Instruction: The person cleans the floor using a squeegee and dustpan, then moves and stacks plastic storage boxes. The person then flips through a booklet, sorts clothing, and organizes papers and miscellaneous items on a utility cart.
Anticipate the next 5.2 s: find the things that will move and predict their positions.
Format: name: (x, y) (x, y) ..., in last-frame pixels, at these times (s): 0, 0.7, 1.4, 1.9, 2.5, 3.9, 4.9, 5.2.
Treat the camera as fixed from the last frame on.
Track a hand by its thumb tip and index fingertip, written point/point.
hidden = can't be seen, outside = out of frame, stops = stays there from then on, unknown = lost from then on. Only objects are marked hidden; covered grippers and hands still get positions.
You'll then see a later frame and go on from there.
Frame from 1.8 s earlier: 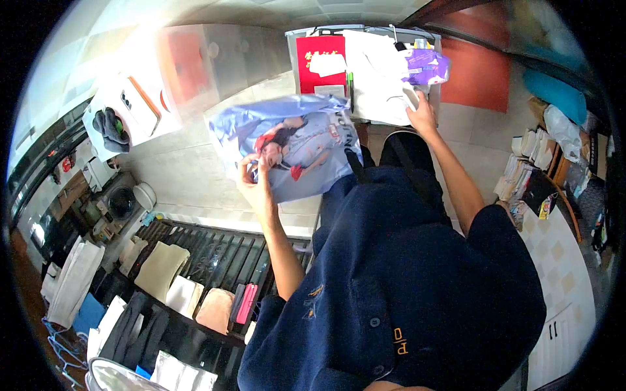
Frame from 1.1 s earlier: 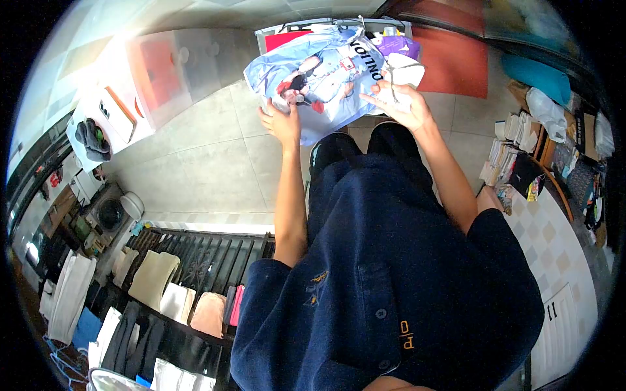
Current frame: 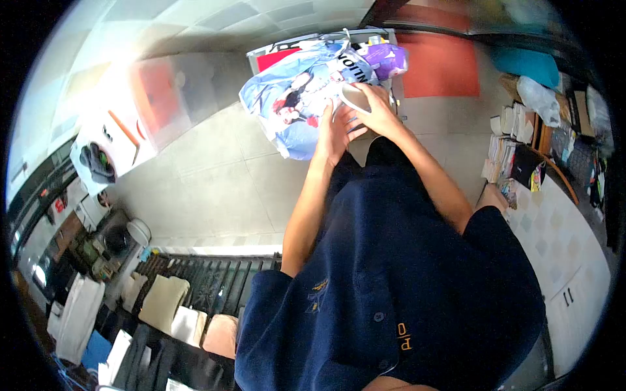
light blue printed plastic bag: (301, 98) (301, 98) (328, 91) (325, 91) (319, 98) (80, 156) (85, 167) (85, 167)
purple and white plastic wrapper: (385, 60) (385, 60) (382, 57) (422, 67) (428, 74) (347, 108) stops
small folded white paper: (354, 98) (353, 104) (405, 63) (454, 80) (461, 89) (407, 111) (381, 110) hidden
left hand: (329, 101)/(357, 105) (346, 108)/(355, 108) (303, 117)/(314, 125) (316, 122)/(313, 126) (279, 155)/(288, 151) (85, 142)/(86, 142) (375, 121)/(374, 123) (368, 123)/(368, 123)
right hand: (358, 109)/(356, 85) (352, 112)/(357, 95) (400, 65)/(396, 65) (449, 82)/(442, 80) (457, 91)/(449, 83) (400, 109)/(398, 105) (389, 99)/(386, 97) (367, 120)/(360, 124)

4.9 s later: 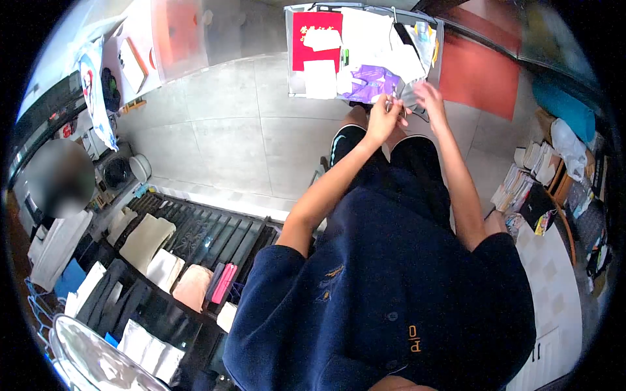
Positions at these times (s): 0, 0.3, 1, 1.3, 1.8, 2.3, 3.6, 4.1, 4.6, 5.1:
white paper slips: (320, 79) (320, 79) (320, 76) (366, 89) (392, 84) (411, 88) (432, 97) (417, 84) (427, 106) (411, 111)
crumpled white receipt: (322, 39) (322, 39) (322, 39) (322, 39) (328, 43) (436, 90) (451, 91) (438, 75) (441, 102) hidden
left hand: (401, 102)/(399, 104) (393, 103)/(393, 103) (319, 81)/(307, 81) (347, 79)/(349, 77) (326, 43)/(318, 34) (380, 50)/(377, 39) (383, 33)/(367, 21) (394, 67)/(398, 56) (421, 135)/(437, 122) (408, 139)/(399, 95)
right hand: (421, 86)/(419, 83) (392, 99)/(385, 102) (390, 64)/(397, 52) (368, 72)/(360, 72) (399, 74)/(394, 72) (426, 84)/(422, 81) (442, 91)/(437, 86) (433, 81)/(427, 76) (437, 112)/(428, 106) (414, 111)/(406, 102)

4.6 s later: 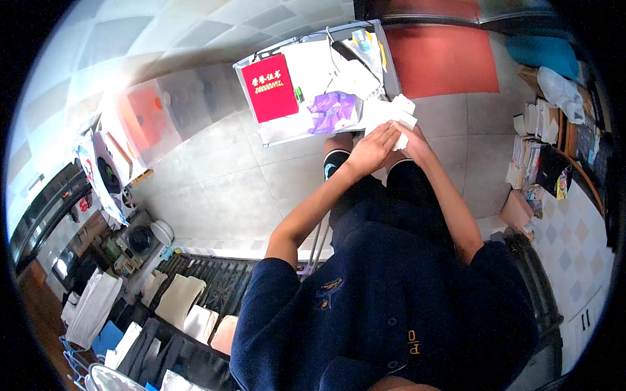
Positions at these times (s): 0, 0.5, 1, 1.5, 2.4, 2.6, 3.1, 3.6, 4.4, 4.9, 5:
purple and white plastic wrapper: (333, 111) (333, 111) (333, 111) (333, 111) (333, 111) (333, 111) (333, 111) (320, 114) (227, 202) (174, 244) (169, 242)
white paper slips: (386, 117) (362, 131) (341, 162) (363, 62) (371, 39) (379, 42) (390, 62) (368, 121) (247, 187) (170, 231) (165, 234)
small metal nail clipper: hidden hidden (303, 92) (321, 80) (292, 84) (294, 84) (289, 100) (281, 130) (216, 231) (174, 261) (168, 259)
left hand: (390, 150)/(400, 130) (368, 161)/(340, 122) (330, 190)/(315, 149) (331, 89)/(325, 85) (299, 89)/(295, 89) (300, 89)/(295, 88) (286, 92)/(286, 92) (304, 126)/(295, 130) (242, 213)/(243, 212) (186, 248)/(189, 247) (180, 247)/(182, 245)
right hand: (401, 119)/(391, 115) (369, 129)/(361, 122) (341, 167)/(341, 156) (361, 69)/(367, 65) (367, 41)/(370, 41) (377, 43)/(377, 42) (385, 67)/(386, 60) (366, 126)/(364, 119) (246, 191)/(246, 188) (170, 234)/(173, 229) (165, 239)/(169, 232)

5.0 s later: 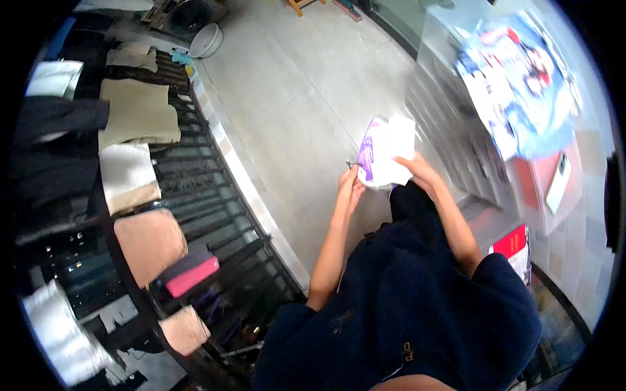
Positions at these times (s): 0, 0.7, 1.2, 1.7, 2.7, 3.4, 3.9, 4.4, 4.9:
purple and white plastic wrapper: (369, 152) (237, 9) outside outside outside outside stops
white paper slips: (393, 150) (258, 9) outside outside outside hidden hidden hidden hidden
small metal nail clipper: (351, 164) (251, 2) outside hidden hidden hidden hidden hidden outside
left hand: (355, 168)/(361, 173) (249, 16)/(253, 17) outside outside outside outside outside outside outside
right hand: (394, 157)/(389, 151) (255, 8)/(260, 13) outside outside outside outside outside outside outside

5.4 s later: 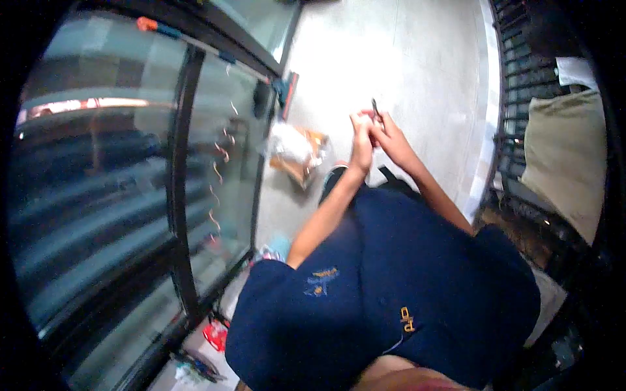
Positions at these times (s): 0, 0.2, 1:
small metal nail clipper: (375, 108) (383, 56) outside
left hand: (363, 130)/(368, 124) (385, 69)/(388, 67) outside
right hand: (368, 136)/(369, 127) (388, 71)/(381, 72) outside

